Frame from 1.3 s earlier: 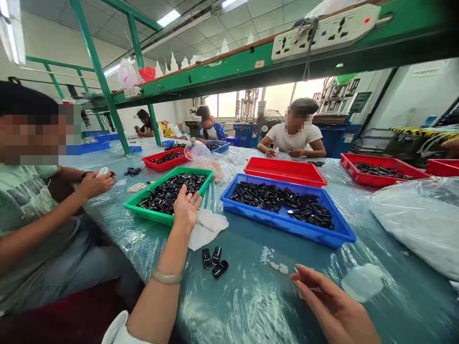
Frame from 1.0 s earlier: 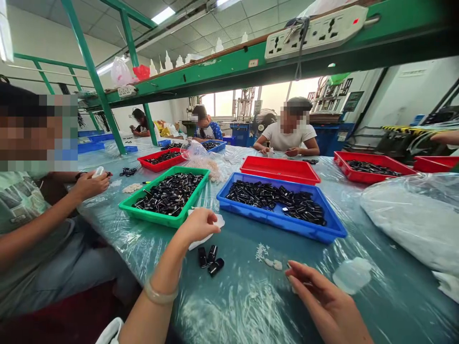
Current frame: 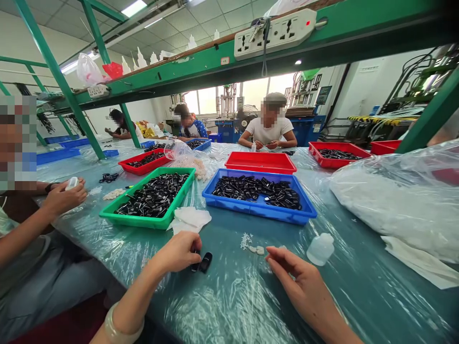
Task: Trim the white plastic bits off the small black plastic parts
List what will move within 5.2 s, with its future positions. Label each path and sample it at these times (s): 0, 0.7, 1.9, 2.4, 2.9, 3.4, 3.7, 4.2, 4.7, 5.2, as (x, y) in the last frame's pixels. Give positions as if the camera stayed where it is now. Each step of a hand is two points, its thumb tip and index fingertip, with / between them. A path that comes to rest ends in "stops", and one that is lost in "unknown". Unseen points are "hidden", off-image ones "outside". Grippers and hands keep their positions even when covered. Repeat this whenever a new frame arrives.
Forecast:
small black plastic part: (195, 260) (265, 254) (259, 248) (263, 254) (274, 274) (278, 282) (277, 283) (276, 279) (274, 277) (280, 273)
metal tweezers: hidden hidden (318, 315) (314, 289) (343, 255) (340, 269) (343, 275) (375, 321) (380, 277) (352, 259)
left hand: (200, 256)/(198, 252) (267, 249)/(261, 243) (261, 246)/(259, 248) (263, 247)/(265, 254) (277, 281)/(281, 280) (277, 288)/(287, 295) (275, 287)/(288, 294) (274, 284)/(288, 297) (275, 283)/(281, 287) (284, 291)/(281, 273)
right hand: (270, 260)/(266, 251) (255, 271)/(251, 256) (316, 300)/(331, 312) (330, 294)/(330, 308) (308, 261)/(310, 257) (300, 273)/(293, 265) (301, 281)/(299, 273) (302, 298)/(312, 278) (317, 275)/(327, 264) (313, 260)/(311, 256)

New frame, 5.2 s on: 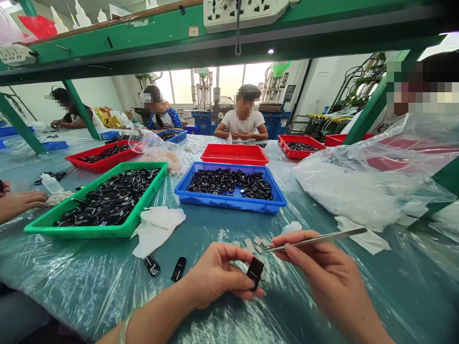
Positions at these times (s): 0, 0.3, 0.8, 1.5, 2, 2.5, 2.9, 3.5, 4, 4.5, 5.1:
small black plastic part: (255, 273) (254, 274) (256, 277) (255, 277) (255, 278) (256, 279) (256, 279) (256, 279) (256, 280) (256, 284) (256, 280)
metal tweezers: (314, 241) (299, 240) (285, 244) (284, 244) (283, 244) (284, 243) (283, 244) (283, 244) (291, 256) (296, 296) (296, 296)
left hand: (258, 282)/(256, 262) (257, 288)/(255, 261) (259, 292)/(256, 264) (257, 291)/(255, 265) (259, 293)/(255, 266) (256, 295)/(256, 268) (256, 296)/(257, 268) (257, 296)/(256, 269) (260, 296)/(257, 273) (262, 300)/(259, 279) (259, 297)/(254, 271)
right hand: (283, 248)/(281, 242) (275, 248)/(277, 244) (267, 250)/(267, 250) (264, 250)/(263, 252) (262, 251)/(261, 252) (265, 252)/(264, 253) (264, 252)/(262, 255) (262, 252)/(261, 255) (292, 263)/(292, 273) (269, 272)/(252, 256) (263, 262)/(258, 264)

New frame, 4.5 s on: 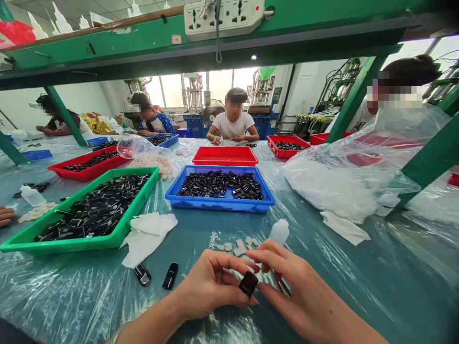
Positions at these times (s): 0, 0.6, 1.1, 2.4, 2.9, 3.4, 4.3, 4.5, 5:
small black plastic part: (248, 284) (248, 280) (247, 277) (240, 262) (246, 273) (249, 280) (250, 280) stops
small translucent squeeze bottle: (279, 233) (279, 233) (279, 233) (279, 233) (272, 242) (264, 255) (266, 258) stops
left hand: (253, 300)/(251, 278) (251, 297)/(247, 271) (255, 294)/(250, 272) (246, 272)/(241, 259) (251, 285)/(248, 270) (253, 294)/(252, 277) (251, 293)/(252, 277) (252, 294)/(252, 280) (253, 297)/(255, 285)
right hand: (261, 271)/(245, 256) (254, 261)/(251, 263) (258, 262)/(244, 260) (272, 235)/(295, 210) (277, 240)/(262, 221) (285, 247)/(256, 232) (287, 248)/(256, 237) (284, 246)/(257, 239) (283, 246)/(257, 242)

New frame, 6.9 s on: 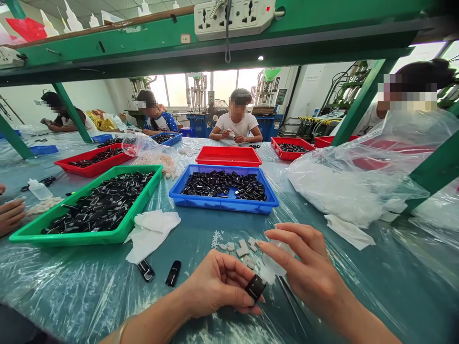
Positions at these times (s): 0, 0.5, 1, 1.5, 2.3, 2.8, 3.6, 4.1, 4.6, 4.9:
small black plastic part: (255, 289) (256, 290) (257, 291) (256, 288) (256, 288) (255, 288) (255, 287) (254, 287) (247, 266) (238, 249)
small translucent squeeze bottle: (275, 262) (274, 262) (272, 262) (273, 261) (272, 260) (274, 260) (275, 261) (275, 260) (276, 239) (287, 230)
left hand: (258, 302)/(259, 291) (258, 304)/(261, 293) (260, 305)/(262, 294) (259, 304)/(261, 293) (259, 302)/(260, 288) (258, 301)/(261, 289) (258, 300)/(260, 287) (258, 300)/(259, 288) (255, 278)/(250, 263) (246, 259)/(236, 240)
right hand: (286, 248)/(260, 245) (285, 249)/(259, 245) (283, 248)/(259, 242) (289, 249)/(260, 244) (292, 250)/(260, 243) (290, 247)/(261, 244) (289, 247)/(262, 245) (283, 250)/(262, 245) (272, 243)/(267, 226) (274, 234)/(280, 229)

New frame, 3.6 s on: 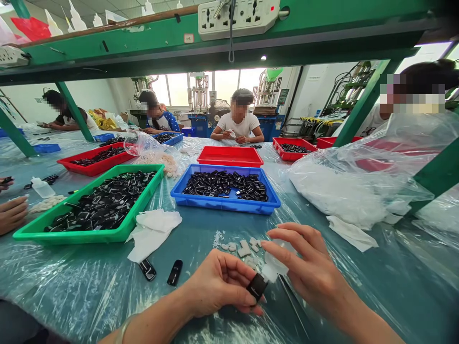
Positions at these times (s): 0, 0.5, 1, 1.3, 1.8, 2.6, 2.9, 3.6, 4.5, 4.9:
small black plastic part: (257, 288) (256, 287) (249, 266) (240, 249) (238, 247) (240, 255) (242, 261) (239, 253) (213, 224) (212, 227)
small translucent squeeze bottle: (277, 262) (277, 261) (278, 239) (289, 230) (287, 233) (285, 235) stops
left hand: (260, 301)/(261, 288) (260, 301)/(261, 289) (257, 278)/(252, 264) (248, 259)/(238, 240) (247, 257)/(241, 247) (246, 263)/(241, 253) (249, 263)/(243, 259) (249, 261)/(239, 254) (218, 226)/(215, 218) (210, 219)/(214, 219)
right hand: (291, 248)/(264, 245) (285, 251)/(264, 246) (274, 244)/(268, 226) (275, 235)/(282, 229) (274, 237)/(281, 234) (277, 239)/(283, 217) (279, 239)/(285, 215) (296, 234)/(300, 203) (249, 252)/(241, 243) (236, 245)/(230, 245)

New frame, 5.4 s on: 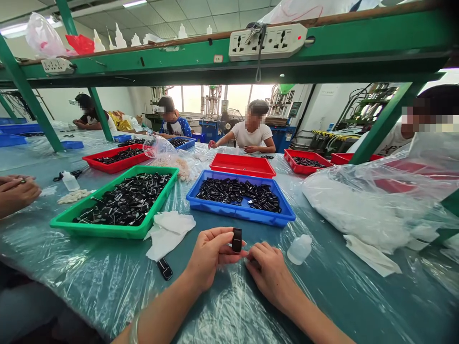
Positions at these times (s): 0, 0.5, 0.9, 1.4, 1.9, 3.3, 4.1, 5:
small black plastic part: (237, 240) (243, 247) (253, 258) (259, 275) (263, 280) (260, 278) (239, 249) (243, 254)
left hand: (235, 231)/(237, 231) (241, 237)/(242, 238) (258, 260)/(254, 255) (267, 280)/(266, 276) (273, 293)/(268, 283) (271, 286)/(268, 287) (239, 233)/(242, 244) (248, 249)/(247, 249)
right hand: (253, 257)/(247, 262) (251, 256)/(249, 264) (263, 264)/(257, 267) (267, 270)/(263, 271) (271, 278)/(266, 279) (265, 278)/(254, 272) (262, 267)/(252, 262) (252, 253)/(250, 260)

